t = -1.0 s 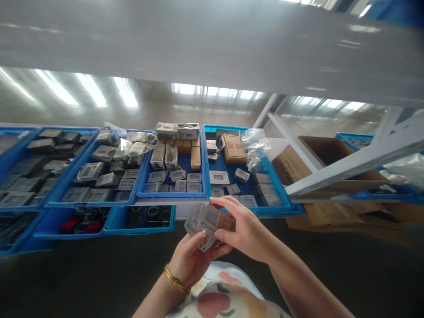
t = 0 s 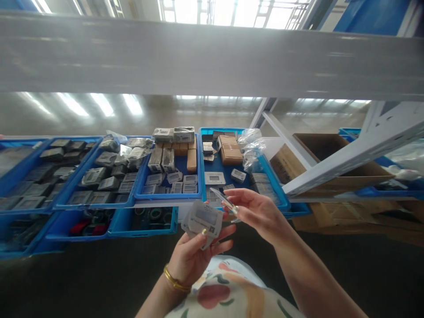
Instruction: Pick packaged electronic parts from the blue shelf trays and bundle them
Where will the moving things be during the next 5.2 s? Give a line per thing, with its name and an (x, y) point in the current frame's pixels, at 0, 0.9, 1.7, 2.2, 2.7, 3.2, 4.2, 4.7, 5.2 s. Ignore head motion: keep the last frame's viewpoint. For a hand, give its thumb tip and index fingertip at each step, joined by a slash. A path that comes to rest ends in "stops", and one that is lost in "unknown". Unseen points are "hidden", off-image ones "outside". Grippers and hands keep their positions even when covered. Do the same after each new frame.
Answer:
bundle of grey packaged parts: (203, 223) (195, 228) (243, 190) stops
grey packet stack with yellow band: (175, 178) (175, 178) (175, 178) (175, 178) (175, 178) (177, 181) (66, 209) (62, 209) (77, 211)
thin stack of grey packets: hidden hidden hidden hidden hidden (188, 182) (130, 221) (131, 213) (144, 198)
left hand: (208, 233)/(215, 213) (184, 225)/(204, 215) (167, 235)/(173, 233) (149, 247)/(152, 243) (131, 252)/(135, 247) (134, 245)/(139, 242) (122, 220)/(150, 210) (119, 216)/(147, 209) (130, 214)/(150, 206)
right hand: (233, 212)/(224, 196) (212, 248)/(211, 233) (252, 197)/(252, 194) (240, 187)/(241, 187) (193, 186)/(187, 181) (198, 186)/(193, 180) (157, 230)/(139, 210) (153, 222)/(146, 202) (157, 206)/(162, 190)

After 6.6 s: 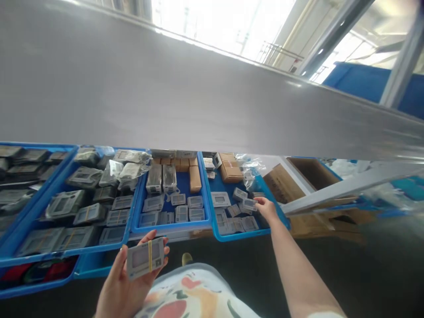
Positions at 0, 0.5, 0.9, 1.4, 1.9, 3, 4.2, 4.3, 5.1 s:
bundle of grey packaged parts: (246, 209) (246, 209) (246, 209) (246, 209) (246, 209) hidden (197, 212) (195, 212) (187, 211)
grey packet stack with yellow band: (146, 258) (161, 260) (149, 273) (122, 297) (136, 278) (145, 282) (195, 227) (196, 227) (186, 231)
thin stack of grey packets: (250, 204) (246, 208) (246, 208) (246, 208) (246, 208) hidden (228, 202) (216, 207) (212, 202)
left hand: (137, 248)/(152, 235) (139, 250)/(161, 234) (130, 260)/(150, 247) (114, 278)/(130, 270) (137, 261)/(141, 257) (144, 261)/(150, 261) (192, 222)/(188, 217) (194, 223)/(187, 217) (186, 217)/(180, 213)
right hand: (255, 201)/(255, 200) (192, 237)/(189, 224) (178, 236)/(171, 223) (236, 192)/(232, 189) (248, 209)/(245, 202) unknown

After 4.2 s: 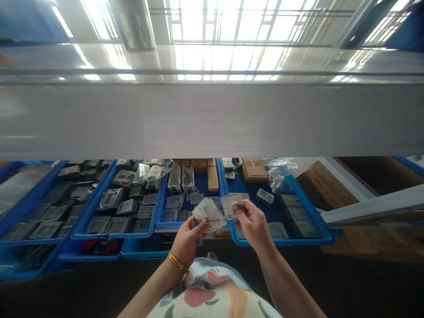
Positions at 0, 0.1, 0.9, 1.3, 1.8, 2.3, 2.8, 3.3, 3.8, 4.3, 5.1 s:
bundle of grey packaged parts: (207, 212) (205, 212) (200, 210) (207, 205) (201, 210) (187, 205) (197, 211) (206, 210) (203, 216) (206, 247) (203, 246)
grey packet stack with yellow band: (213, 226) (214, 226) (205, 229) (209, 228) (204, 231) (186, 222) (193, 230) (208, 229) (203, 235) (202, 244) (199, 263)
thin stack of grey packets: (232, 205) (221, 209) (218, 204) hidden hidden hidden hidden hidden hidden hidden hidden
left hand: (209, 221)/(207, 216) (211, 222)/(206, 215) (205, 215)/(200, 211) (206, 213)/(206, 212) (199, 212)/(197, 210) (185, 208)/(185, 205) (193, 212)/(192, 209) (207, 216)/(209, 211) (205, 220)/(206, 218) (214, 241)/(217, 238) (200, 250)/(203, 248)
right hand: (233, 206)/(231, 210) (222, 212)/(221, 214) (223, 208)/(223, 204) (213, 214)/(216, 207) (216, 222)/(216, 229) (230, 212)/(233, 213) (229, 210)/(227, 197) (212, 209)/(209, 209) (232, 211)/(223, 197) (228, 246)/(204, 228) (222, 256)/(219, 236)

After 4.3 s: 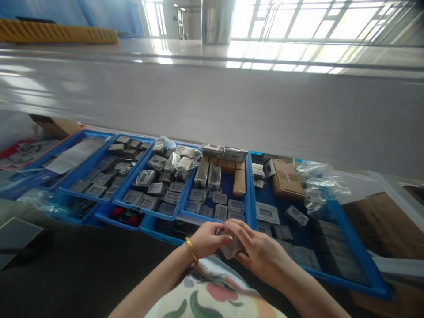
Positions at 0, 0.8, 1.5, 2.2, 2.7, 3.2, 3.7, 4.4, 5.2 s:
bundle of grey packaged parts: (229, 245) (226, 244) (231, 242) (238, 249) (284, 227) (301, 239) stops
grey packet stack with yellow band: (218, 241) (215, 257) (216, 255) (218, 252) (212, 238) (204, 232) (209, 236) (222, 239) (218, 221)
left hand: (231, 241)/(233, 240) (218, 246)/(219, 245) (228, 250)/(224, 250) (226, 238)/(225, 244) (205, 208)/(228, 217) (193, 206)/(215, 205) (199, 208)/(221, 222) (217, 236)/(223, 250) (217, 224)/(210, 219)
right hand: (244, 252)/(223, 226) (237, 259)/(236, 238) (246, 253)/(244, 229) (243, 258)/(238, 237) (279, 226)/(279, 218) (215, 248)/(215, 223) (225, 243)/(215, 224) (229, 233)/(228, 235) (224, 224)/(228, 225)

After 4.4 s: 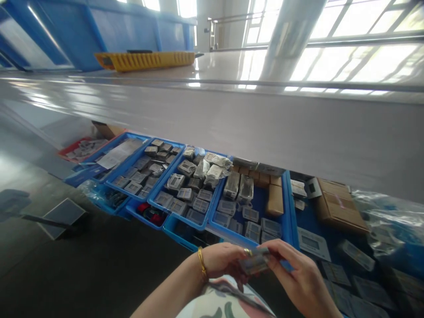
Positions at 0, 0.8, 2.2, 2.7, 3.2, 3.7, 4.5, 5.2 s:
grey packet stack with yellow band: (255, 261) (249, 238) (240, 243) (242, 260) (244, 268) (244, 273) stops
left hand: (250, 256)/(255, 273) (251, 243)/(239, 233) (241, 246)/(227, 238) (239, 243)/(242, 257) (243, 269)/(242, 262) (242, 277)/(244, 266) stops
right hand: (264, 257)/(262, 258) (257, 243)/(260, 245) (255, 243)/(248, 243) (245, 250)/(252, 260) (246, 260)/(247, 262) (248, 269)/(247, 264) (248, 270)/(246, 270) (248, 274)/(245, 274)

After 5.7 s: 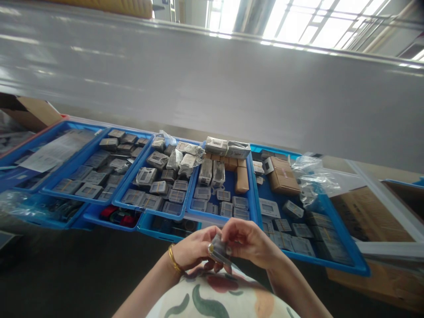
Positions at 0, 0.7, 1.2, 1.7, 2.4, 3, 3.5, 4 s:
right hand: (226, 252)/(225, 245) (225, 244)/(225, 247) (227, 257)/(222, 249) (224, 247)/(223, 245) (224, 246)/(225, 247) (225, 254)/(222, 249) (228, 262)/(223, 254) (223, 245)/(219, 247)

